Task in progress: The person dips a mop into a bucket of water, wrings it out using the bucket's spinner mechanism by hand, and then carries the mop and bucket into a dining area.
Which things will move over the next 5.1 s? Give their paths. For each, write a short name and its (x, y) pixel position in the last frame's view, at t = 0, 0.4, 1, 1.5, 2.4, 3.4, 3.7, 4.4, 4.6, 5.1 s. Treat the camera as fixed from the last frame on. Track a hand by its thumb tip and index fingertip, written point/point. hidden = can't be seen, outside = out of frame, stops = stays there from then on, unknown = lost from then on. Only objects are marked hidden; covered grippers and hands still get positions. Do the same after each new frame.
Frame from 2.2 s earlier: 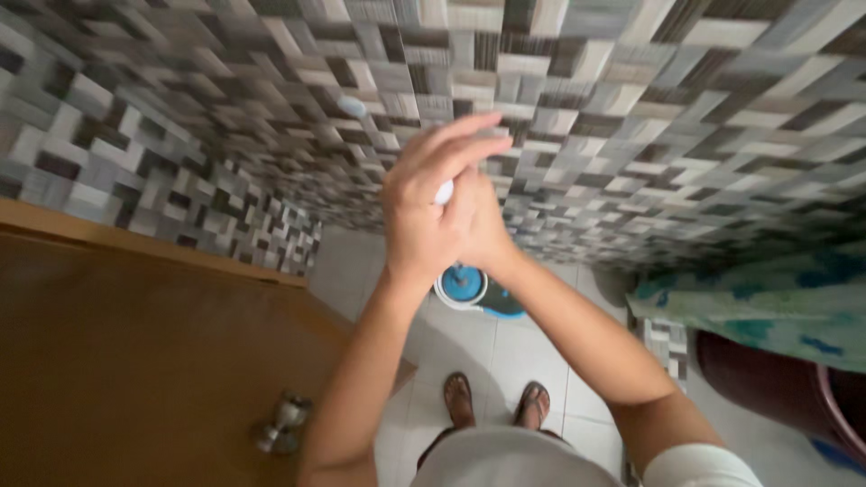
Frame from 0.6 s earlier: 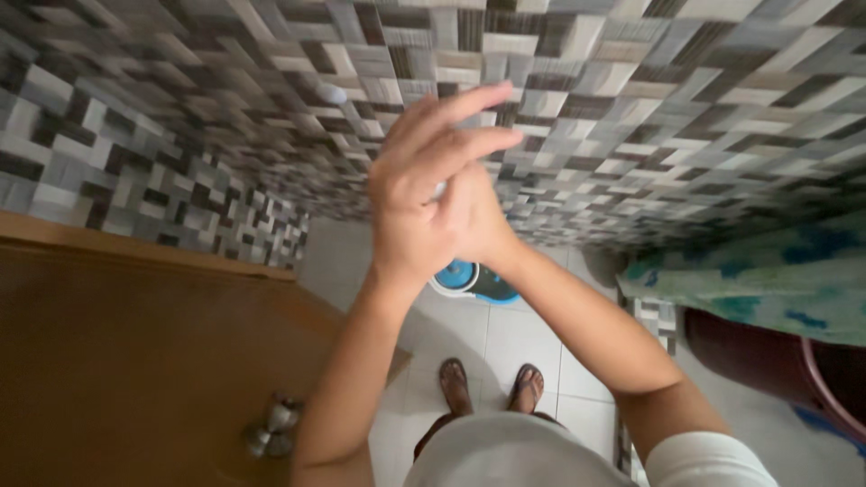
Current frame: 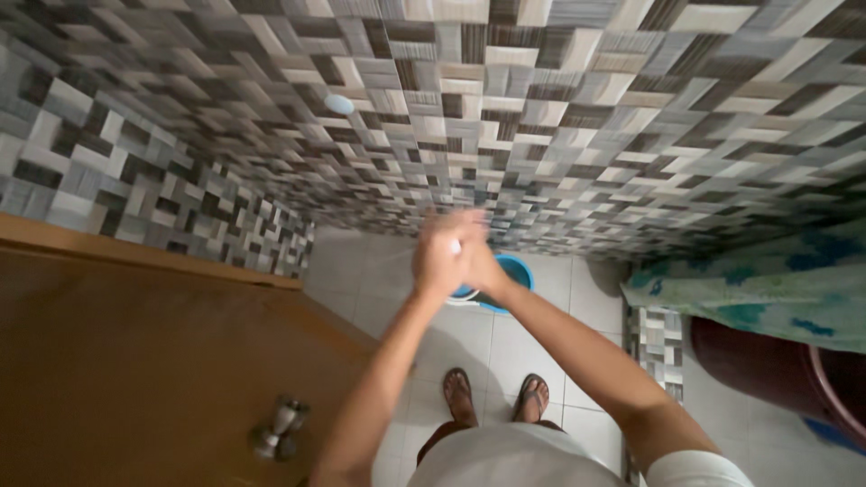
blue and white spin mop: (459, 265) (449, 256) (440, 234) (457, 282) (550, 413) outside outside outside outside outside
left hand: (475, 232)/(484, 227) (461, 208)/(473, 200) (448, 161)/(468, 146) (472, 267)/(478, 268) (517, 397)/(474, 340) outside outside outside outside outside
right hand: (444, 265)/(446, 244) (431, 234)/(432, 201) (415, 215)/(420, 201) (445, 279)/(440, 261) (494, 402)/(535, 394) outside outside outside outside outside

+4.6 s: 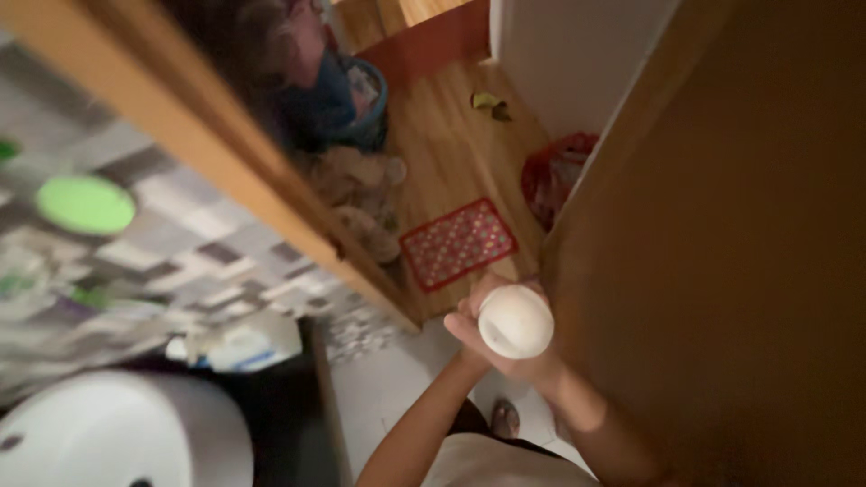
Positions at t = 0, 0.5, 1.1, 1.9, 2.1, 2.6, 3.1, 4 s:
blue and white spin mop: (506, 329) (489, 190) (481, 64) outside outside outside outside outside
left hand: (497, 306)/(509, 309) (500, 181)/(502, 179) (493, 81)/(494, 72) outside outside outside outside outside
right hand: (450, 322)/(479, 324) (448, 178)/(465, 169) (446, 48)/(457, 35) outside outside outside outside outside

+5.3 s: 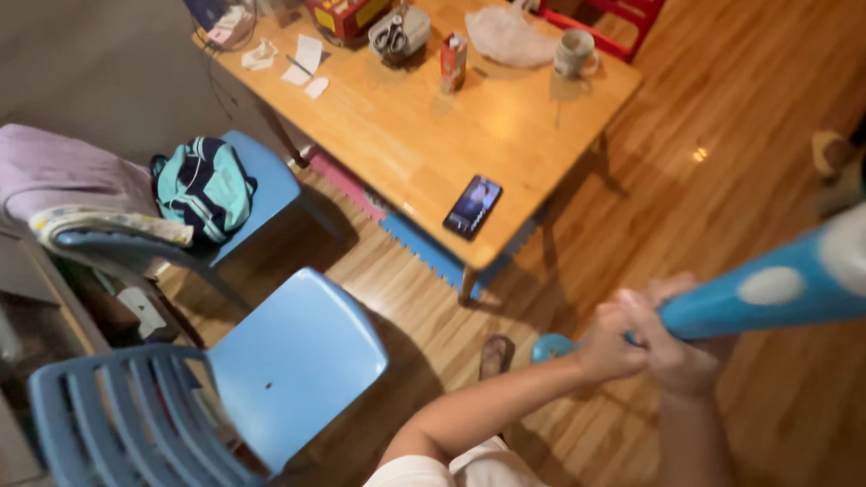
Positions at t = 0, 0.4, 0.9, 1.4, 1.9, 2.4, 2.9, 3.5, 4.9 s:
blue and white spin mop: (649, 329) (697, 215) (759, 73) outside outside outside outside outside outside
left hand: (655, 338)/(645, 335) (728, 232)/(712, 232) (746, 98)/(742, 102) (799, 6)/outside (769, 12)/outside (684, 84)/(669, 92) (672, 11)/(659, 17) outside outside
right hand: (631, 295)/(654, 312) (719, 163)/(738, 176) (758, 38)/(784, 31) outside outside outside outside outside outside

